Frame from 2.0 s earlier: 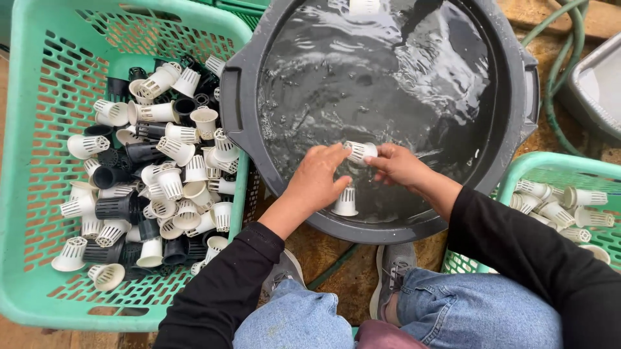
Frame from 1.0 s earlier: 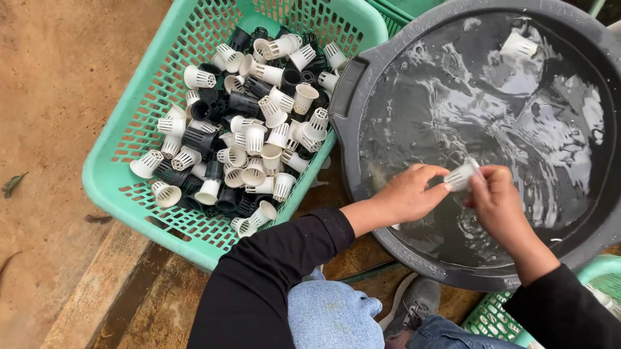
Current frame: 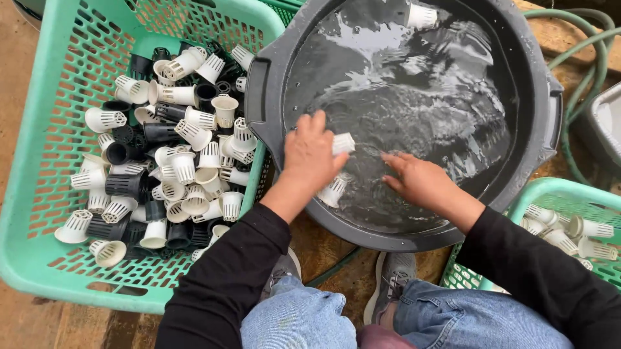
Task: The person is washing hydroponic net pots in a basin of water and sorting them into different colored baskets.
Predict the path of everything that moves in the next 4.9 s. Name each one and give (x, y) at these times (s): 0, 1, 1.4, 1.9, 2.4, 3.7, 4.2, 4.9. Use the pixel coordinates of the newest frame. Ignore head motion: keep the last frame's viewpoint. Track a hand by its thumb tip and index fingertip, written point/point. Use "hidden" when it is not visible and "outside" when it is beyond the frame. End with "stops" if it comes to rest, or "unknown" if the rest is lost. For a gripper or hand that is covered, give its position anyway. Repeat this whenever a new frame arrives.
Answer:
white slotted net pot: (342, 144) (361, 148) (361, 138) (367, 169) (373, 160) (368, 180) (374, 172) (368, 163)
left hand: (347, 162)/(329, 143) (354, 171)/(336, 130) (350, 149)/(357, 129) (361, 150)/(372, 168) (363, 158)/(368, 148) (371, 194)/(372, 179) (376, 186)/(370, 157) (372, 174)/(371, 147)
right hand: (384, 179)/(381, 152) (370, 145)/(368, 145) (387, 140)/(387, 135) (374, 158)/(380, 152) (376, 158)/(376, 151) (365, 177)/(374, 168) (376, 166)/(381, 157) (373, 166)/(372, 166)

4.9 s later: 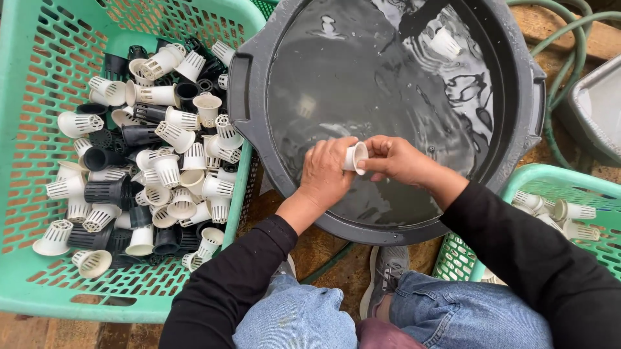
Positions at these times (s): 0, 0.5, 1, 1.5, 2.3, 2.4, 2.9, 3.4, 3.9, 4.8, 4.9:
white slotted net pot: (355, 158) (358, 160) (353, 158) (356, 145) (373, 146) (372, 144) (351, 145) (348, 149) (351, 141) (370, 159) (362, 151)
left hand: (359, 169)/(357, 142) (358, 173)/(356, 151) (353, 170)/(348, 149) (362, 160)/(355, 124) (360, 157)/(352, 135) (368, 176)/(359, 138) (340, 134)/(346, 138) (331, 129)/(345, 138) (350, 144)/(342, 120) (371, 176)/(368, 149) (368, 167)/(361, 141)
right hand: (360, 161)/(360, 161) (362, 163)/(358, 155) (370, 141)/(363, 151) (366, 152)/(358, 158) (372, 160)/(382, 159) (367, 154)/(377, 160) (372, 169)/(364, 153) (417, 121)/(398, 117) (415, 131)/(411, 124) (384, 124)/(378, 145) (383, 128)/(366, 140)

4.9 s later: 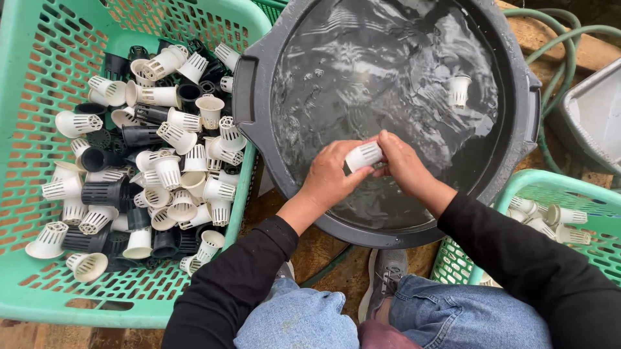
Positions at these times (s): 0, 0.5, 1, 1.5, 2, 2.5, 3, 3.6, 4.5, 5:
white slotted net pot: (364, 156) (364, 153) (361, 150) (358, 145) (392, 109) (429, 119) (432, 130) (447, 121) (436, 141) (462, 139)
left hand: (370, 171)/(363, 146) (367, 167)/(362, 139) (360, 164)/(362, 137) (360, 152)/(362, 119) (370, 98)/(392, 102) (406, 112)/(417, 81) (431, 125)/(416, 99) (445, 153)/(421, 112) (431, 108)/(419, 132) (453, 157)/(453, 121)
right hand: (384, 133)/(367, 145) (374, 152)/(365, 145) (416, 126)/(402, 127) (416, 133)/(405, 122) (488, 134)/(471, 112) (449, 140)/(441, 144) (446, 148)/(449, 154) (472, 134)/(466, 132) (428, 183)/(436, 168) (484, 133)/(449, 135)

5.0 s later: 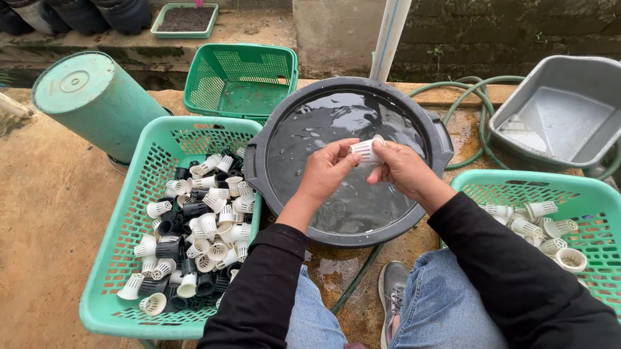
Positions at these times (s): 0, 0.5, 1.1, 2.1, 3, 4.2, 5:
white slotted net pot: (367, 150) (324, 154) (320, 165) (331, 183) (296, 196) (358, 161) (353, 151)
white slotted net pot: (376, 147) (376, 147) (376, 147) (371, 164) (366, 178) (368, 166) (363, 155)
left hand: (359, 158)/(359, 142) (310, 139)/(324, 154) (302, 140)/(317, 161) (325, 185)/(328, 168) (298, 180)/(299, 184) (333, 141)/(369, 160) (327, 137)/(350, 139)
right hand: (377, 144)/(363, 152) (377, 159)/(367, 147) (372, 160)/(369, 152) (384, 173)/(386, 150) (370, 191)/(369, 172) (360, 179)/(367, 152) (352, 162)/(357, 144)

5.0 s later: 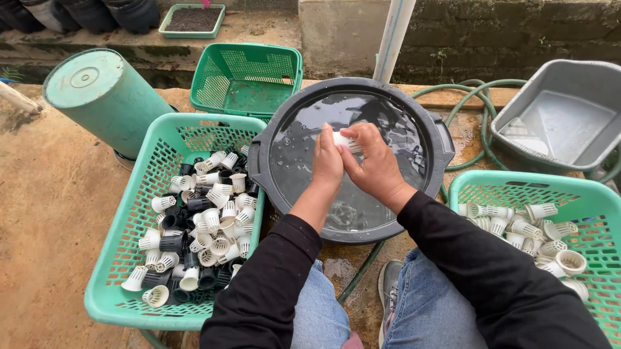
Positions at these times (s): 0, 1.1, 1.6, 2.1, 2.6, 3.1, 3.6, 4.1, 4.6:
white slotted net pot: (343, 142) (348, 132) (343, 141) (339, 148) (356, 142) (349, 149) (350, 153) (346, 151) (369, 150)
white slotted net pot: (349, 143) (348, 132) (343, 141) (339, 148) (356, 142) (349, 149) (352, 154) (346, 151) (369, 150)
left hand: (319, 128)/(342, 132) (346, 127)/(361, 146) (325, 128)/(345, 133) (321, 133)/(336, 142) (345, 134)/(346, 128) (336, 133)/(350, 125) (335, 139)/(350, 143) (330, 135)/(347, 141) (384, 156)/(367, 133)
right hand: (339, 151)/(345, 133) (354, 133)/(355, 128) (343, 146)/(344, 136) (341, 154)/(343, 134) (367, 124)/(363, 135) (352, 133)/(354, 139) (344, 163)/(348, 144) (343, 164)/(344, 148) (383, 121)/(376, 118)

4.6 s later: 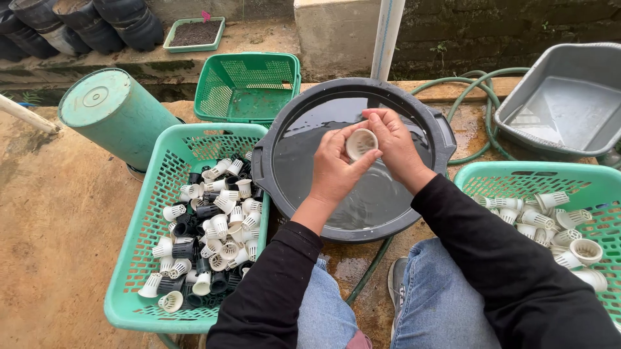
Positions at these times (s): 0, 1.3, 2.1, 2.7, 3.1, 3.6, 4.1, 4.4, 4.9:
white slotted net pot: (361, 144) (347, 166) (346, 153) (349, 165) (327, 158) (341, 140) (310, 150) (320, 179) (332, 168)
white slotted net pot: (361, 144) (347, 166) (346, 153) (349, 165) (327, 158) (341, 140) (310, 150) (320, 179) (332, 168)
left hand: (374, 149)/(357, 128) (366, 186)/(352, 162) (357, 172)/(346, 148) (336, 145)/(345, 171) (317, 142)/(328, 163) (341, 144)/(336, 134) (292, 145)/(306, 146) (312, 167)/(321, 168) (322, 167)/(330, 162)
right hand: (373, 116)/(367, 113) (349, 161)/(354, 156) (353, 148)/(357, 146) (352, 155)/(361, 148) (355, 142)/(348, 140) (351, 144)/(344, 148) (377, 148)/(373, 143) (398, 161)/(391, 163) (386, 155)/(391, 152)

